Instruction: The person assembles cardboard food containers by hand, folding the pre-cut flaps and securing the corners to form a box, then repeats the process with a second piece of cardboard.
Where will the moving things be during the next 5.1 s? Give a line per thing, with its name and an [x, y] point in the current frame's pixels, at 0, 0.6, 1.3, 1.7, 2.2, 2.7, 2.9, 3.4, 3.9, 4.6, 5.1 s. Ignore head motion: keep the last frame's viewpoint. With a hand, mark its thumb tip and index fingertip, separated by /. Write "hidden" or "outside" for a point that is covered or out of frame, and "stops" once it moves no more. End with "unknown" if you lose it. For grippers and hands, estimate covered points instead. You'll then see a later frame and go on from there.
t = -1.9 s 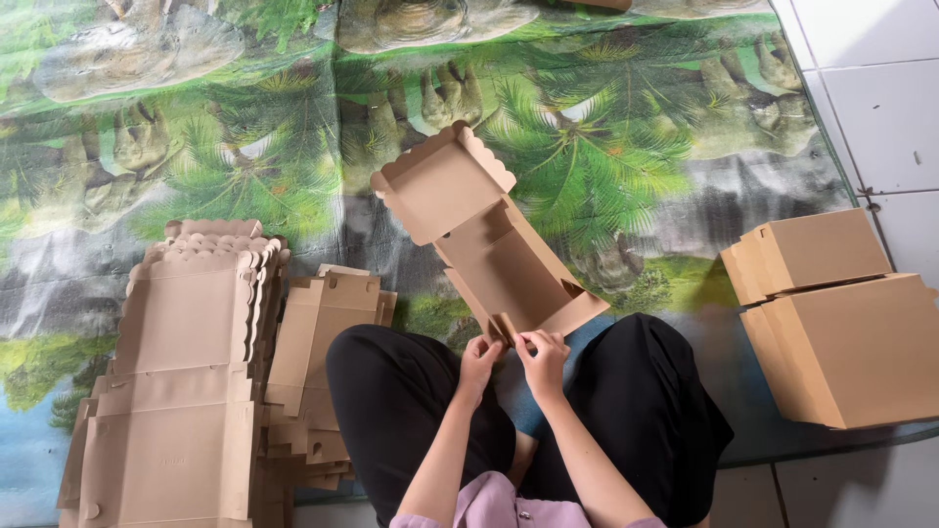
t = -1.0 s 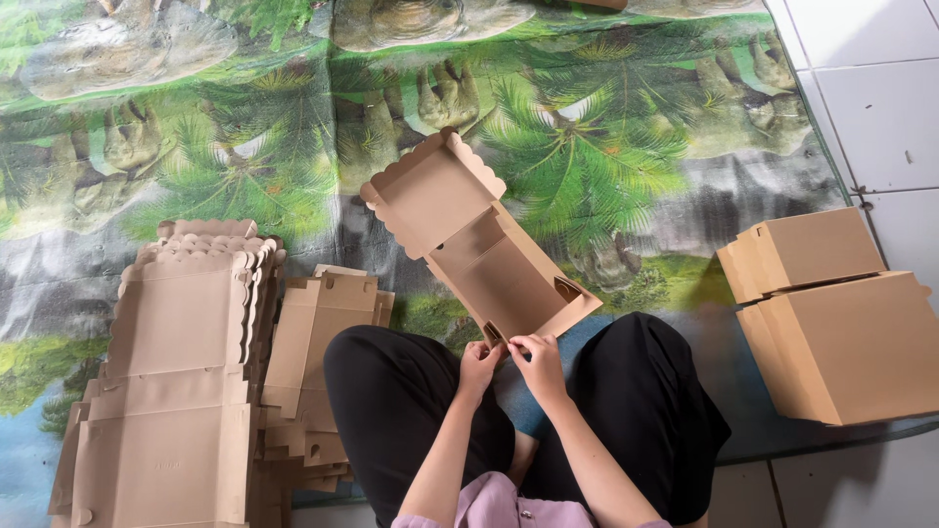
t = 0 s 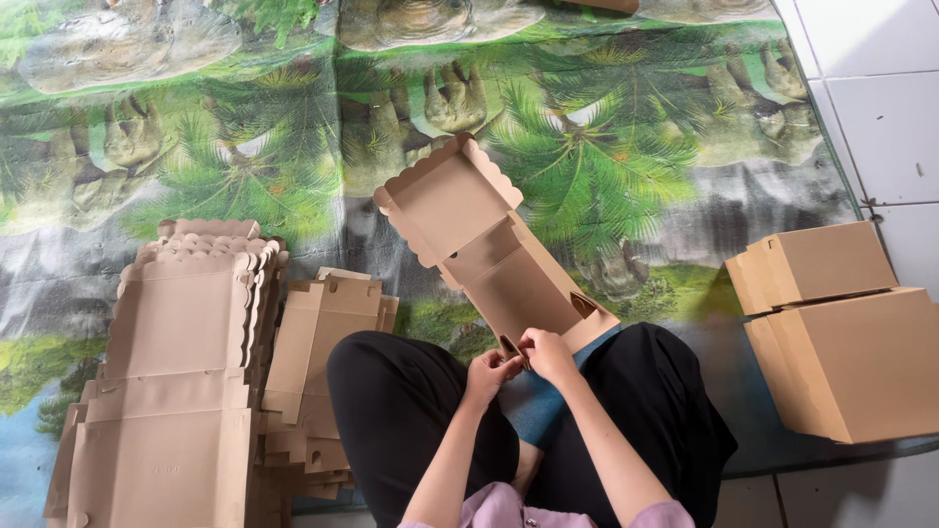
brown cardboard box with scalloped lid: [490, 246] [492, 247] [489, 246] [489, 246] [489, 248] [488, 247] [490, 248] [488, 247] [495, 226] [480, 226] [481, 247]
left hand: [524, 359]/[513, 360] [515, 353]/[511, 358] [520, 348]/[520, 353] [495, 344]/[503, 347] [495, 344]/[502, 348] [499, 348]/[506, 352] [501, 349]/[508, 353] [503, 345]/[511, 350] [484, 351]/[497, 351] [530, 368]/[529, 379] [553, 423]/[550, 411]
right hand: [524, 352]/[519, 347] [519, 358]/[512, 348] [533, 351]/[517, 342] [528, 341]/[519, 331] [517, 361]/[521, 361] [516, 360]/[519, 361] [517, 359]/[527, 357] [517, 352]/[525, 351] [504, 317]/[510, 294] [555, 303]/[550, 296] [560, 350]/[547, 347]

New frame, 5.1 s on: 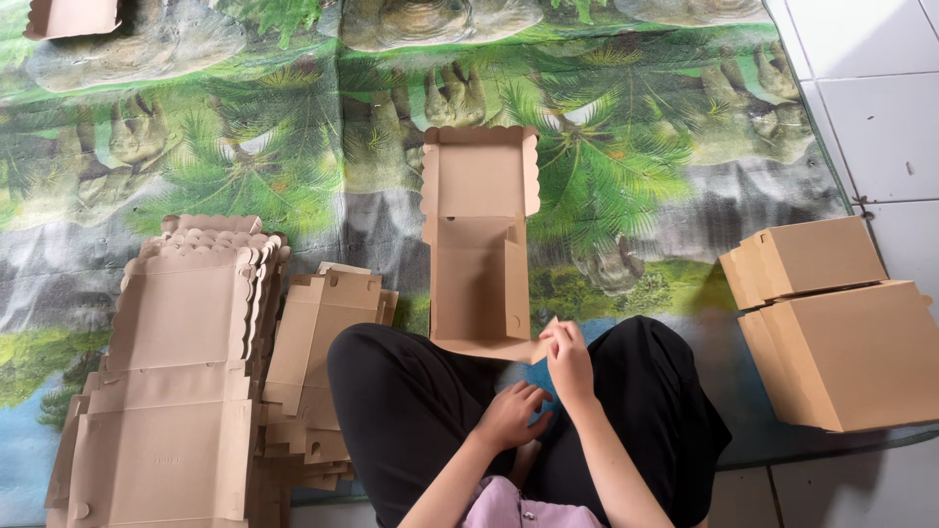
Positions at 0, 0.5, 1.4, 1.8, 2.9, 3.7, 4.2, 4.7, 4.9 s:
left hand: [550, 413]/[547, 401] [524, 396]/[524, 382] [542, 380]/[536, 366] [514, 381]/[511, 381] [507, 339]/[508, 337] [515, 336]/[514, 334] [526, 337]/[527, 334] [520, 336]/[520, 327] [524, 333]/[521, 328]
right hand: [557, 341]/[544, 339] [505, 340]/[531, 336] [535, 329]/[540, 342] [542, 328]/[544, 327] [508, 333]/[524, 323] [514, 329]/[525, 317] [521, 330]/[532, 318] [515, 329]/[531, 324] [526, 326]/[542, 325]

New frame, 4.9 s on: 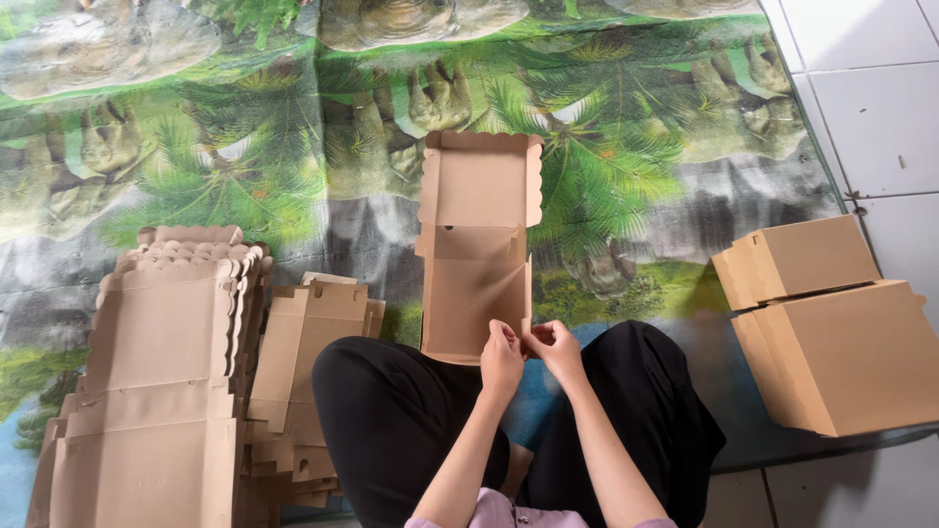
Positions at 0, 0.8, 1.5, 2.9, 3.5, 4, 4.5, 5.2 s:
brown cardboard box with scalloped lid: [477, 248] [485, 251] [500, 266] [491, 261] [496, 266] [497, 270] [498, 274] [499, 284]
left hand: [513, 342]/[510, 337] [498, 317]/[492, 312] [448, 316]/[443, 303] [437, 299]/[440, 290] [452, 302]/[454, 301] [458, 298]/[450, 311] [451, 295]/[455, 300] [453, 298]/[454, 304]
right hand: [514, 336]/[532, 332] [543, 350]/[547, 361] [551, 351]/[562, 374] [455, 278]/[466, 274] [438, 262]/[448, 243] [446, 261]/[445, 247] [462, 273]/[463, 268] [458, 298]/[461, 296]

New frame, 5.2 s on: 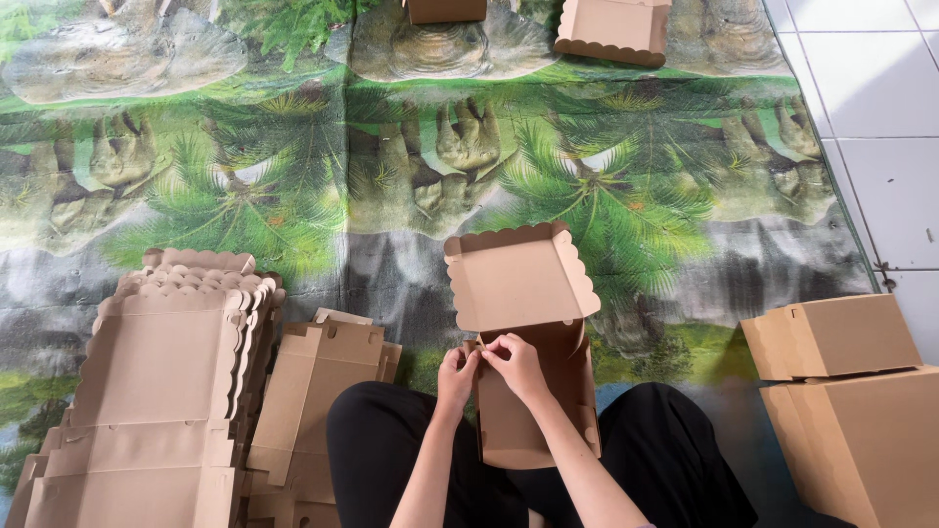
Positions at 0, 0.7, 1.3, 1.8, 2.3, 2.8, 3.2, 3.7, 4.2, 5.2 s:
brown cardboard box with scalloped lid: [528, 342] [529, 341] [528, 341] [528, 341] [527, 339] [527, 338] [524, 341] [524, 341] [517, 340] [547, 330]
left hand: [477, 352]/[477, 357] [484, 352]/[483, 359] [482, 348]/[481, 352] [474, 349]/[477, 353] [441, 342]/[455, 340] [449, 343]/[459, 339] [450, 344]/[459, 339] [549, 366]/[550, 360] [586, 386]/[574, 350] [604, 390]/[617, 373]
right hand: [485, 355]/[488, 352] [484, 344]/[485, 348] [482, 350]/[483, 341] [473, 348]/[480, 342] [456, 349]/[482, 349] [476, 352]/[484, 359] [486, 352]/[489, 369] [600, 349]/[599, 350] [595, 347]/[587, 345] [607, 346]/[605, 333]

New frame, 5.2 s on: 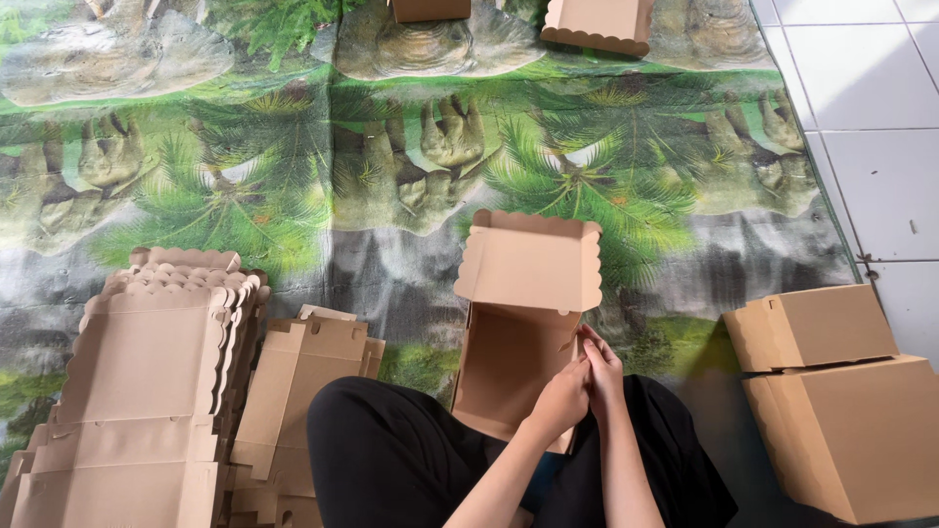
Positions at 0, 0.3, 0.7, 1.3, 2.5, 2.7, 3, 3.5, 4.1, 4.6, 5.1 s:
brown cardboard box with scalloped lid: [524, 326] [508, 336] [509, 335] stops
left hand: [581, 384]/[594, 367] [551, 339]/[540, 333] [558, 346]/[552, 341] [560, 358]/[556, 355] [557, 370]/[554, 368] [561, 369]/[557, 367] [549, 355]/[554, 362] [556, 353]/[552, 355] [558, 360]/[558, 359] [554, 354]/[554, 356] [551, 347]/[549, 347]
right hand: [586, 342]/[584, 328] [564, 353]/[564, 336] [561, 359]/[569, 353] [564, 354]/[574, 347] [558, 356]/[569, 348] [561, 355]/[570, 349] [560, 354]/[567, 348] [561, 354]/[567, 347] [561, 351]/[570, 350] [555, 352]/[573, 356] [561, 356]/[570, 363]

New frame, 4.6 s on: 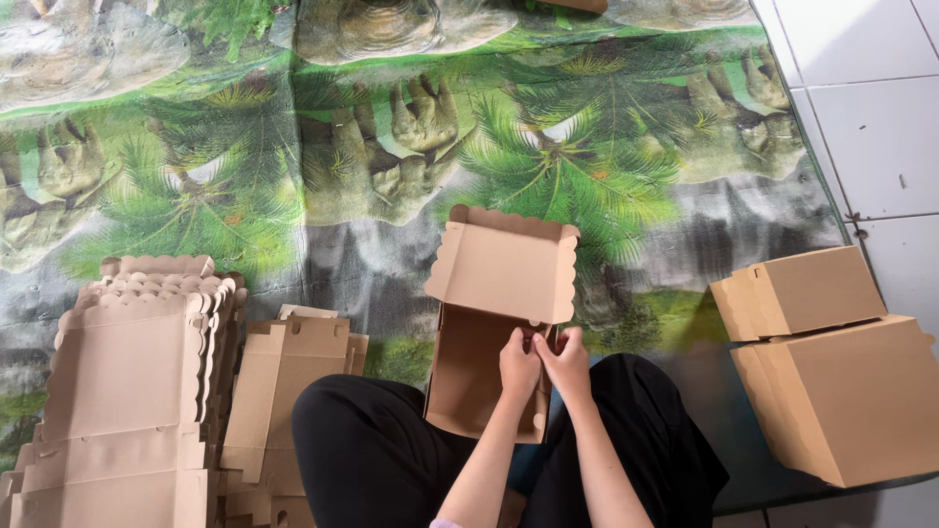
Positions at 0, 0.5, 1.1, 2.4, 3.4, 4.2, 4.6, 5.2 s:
brown cardboard box with scalloped lid: [497, 321] [495, 319] [494, 321] [493, 309] [494, 306] [501, 275] stops
left hand: [536, 338]/[536, 340] [534, 331]/[533, 330] [532, 330]/[534, 329] [442, 365]/[434, 340] [438, 366]/[439, 338] [430, 363]/[423, 334] [430, 359]/[428, 324] [436, 357]/[435, 324]
right hand: [537, 336]/[556, 338] [543, 340]/[553, 346] [541, 338]/[548, 350] [542, 316]/[543, 323] [547, 316]/[548, 323] [527, 288]/[544, 295] [561, 260]/[573, 252] [567, 273]/[568, 256]

